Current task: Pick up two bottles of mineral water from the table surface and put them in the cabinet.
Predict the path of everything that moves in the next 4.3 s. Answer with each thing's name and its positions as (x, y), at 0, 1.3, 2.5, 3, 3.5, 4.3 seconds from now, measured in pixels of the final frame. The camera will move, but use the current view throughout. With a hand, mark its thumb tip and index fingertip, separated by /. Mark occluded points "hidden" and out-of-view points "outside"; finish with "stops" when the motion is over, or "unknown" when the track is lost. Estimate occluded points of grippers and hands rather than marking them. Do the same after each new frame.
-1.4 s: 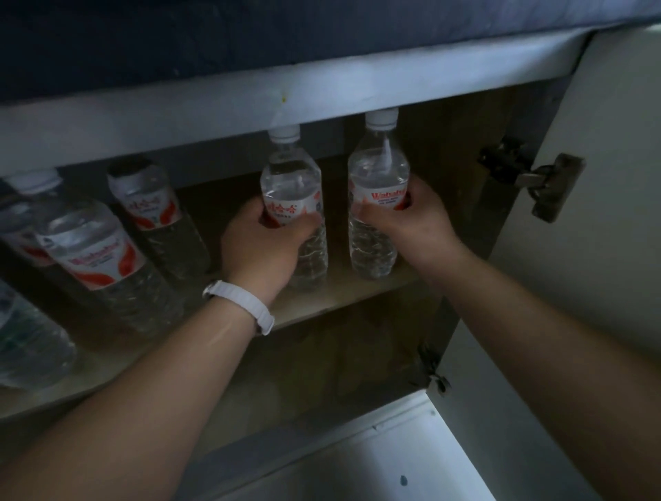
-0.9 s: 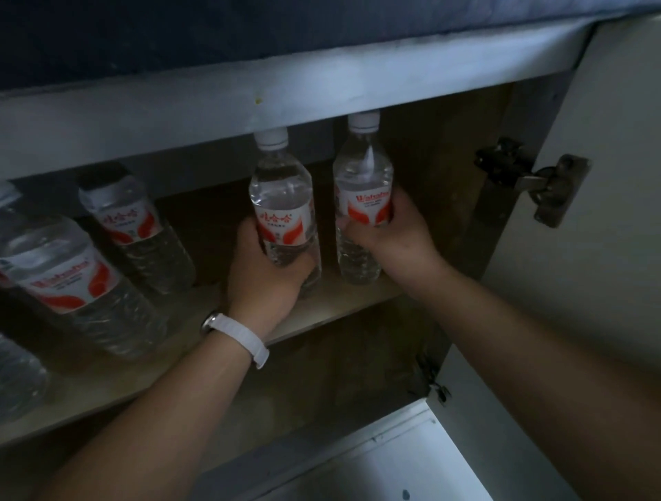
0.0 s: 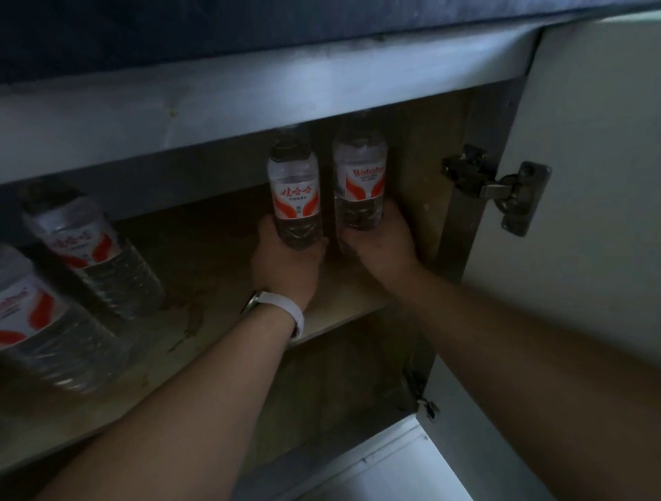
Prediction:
red-label Wahaha water bottle: (91, 251) (91, 251) (157, 230) (234, 212) (228, 213) (216, 228)
red-label Wahaha water bottle: (41, 325) (41, 325) (30, 283) (154, 228) stops
left hand: (323, 234)/(281, 212) (175, 350)/(122, 324) (93, 308)/(31, 300) (191, 253)/(149, 244) (192, 260)/(150, 244) outside
right hand: (339, 227)/(358, 197) (243, 275)/(255, 239) (151, 285)/(183, 239) (218, 260)/(232, 225) (216, 263)/(224, 229) (161, 321)/(163, 288)

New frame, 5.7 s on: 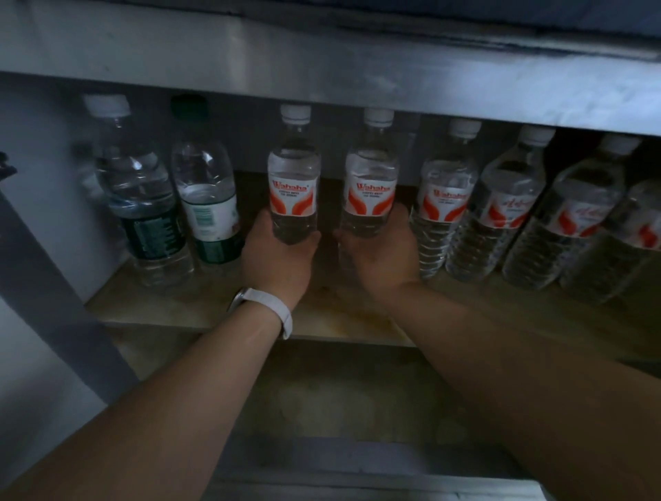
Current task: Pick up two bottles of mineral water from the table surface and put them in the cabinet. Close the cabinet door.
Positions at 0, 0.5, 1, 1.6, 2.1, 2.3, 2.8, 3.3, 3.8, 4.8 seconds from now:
red-label Wahaha water bottle: (293, 192) (308, 188) (308, 190) (308, 190) (308, 190) (308, 190) (308, 190) (308, 190) (308, 190) hidden
green-capped water bottle: (207, 191) (207, 191) (207, 191) (203, 190) (207, 191) (221, 186) (235, 179) (234, 183) (247, 189) hidden
white-capped water bottle with dark green label: (139, 199) (139, 199) (139, 199) (142, 194) (151, 189) (149, 189) (170, 181) (167, 180) (183, 189) hidden
left hand: (317, 226)/(294, 209) (328, 228)/(293, 205) (242, 236)/(225, 227) (194, 222)/(127, 204) (189, 228)/(139, 205) (192, 230)/(140, 209) (202, 226)/(172, 196) (194, 232)/(159, 195) (280, 339)/(261, 296) unknown
right hand: (339, 230)/(376, 208) (342, 232)/(378, 209) (344, 246)/(361, 212) (210, 252)/(233, 216) (202, 264)/(234, 222) (211, 251)/(247, 219) (225, 234)/(260, 213) (206, 241)/(252, 217) (310, 327)/(315, 289) unknown

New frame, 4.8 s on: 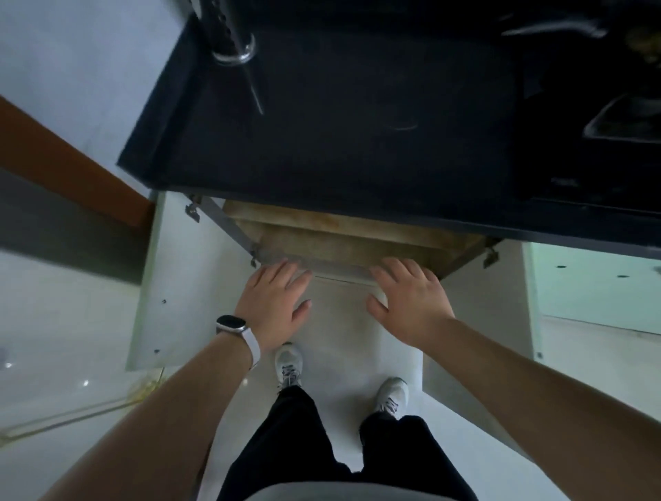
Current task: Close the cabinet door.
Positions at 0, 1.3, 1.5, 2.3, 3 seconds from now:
pale green cabinet door: (496, 320) (436, 332) (407, 309) (406, 266) (410, 217)
pale green cabinet door: (191, 284) (183, 282) (194, 270) (225, 234) (257, 191)
left hand: (305, 301)/(302, 279) (188, 309)/(177, 298) (216, 298)/(214, 286) (267, 282)/(250, 236) (296, 223)/(292, 188)
right hand: (369, 294)/(373, 270) (438, 330)/(463, 319) (401, 322)/(416, 300) (364, 293)/(393, 256) (368, 232)/(371, 197)

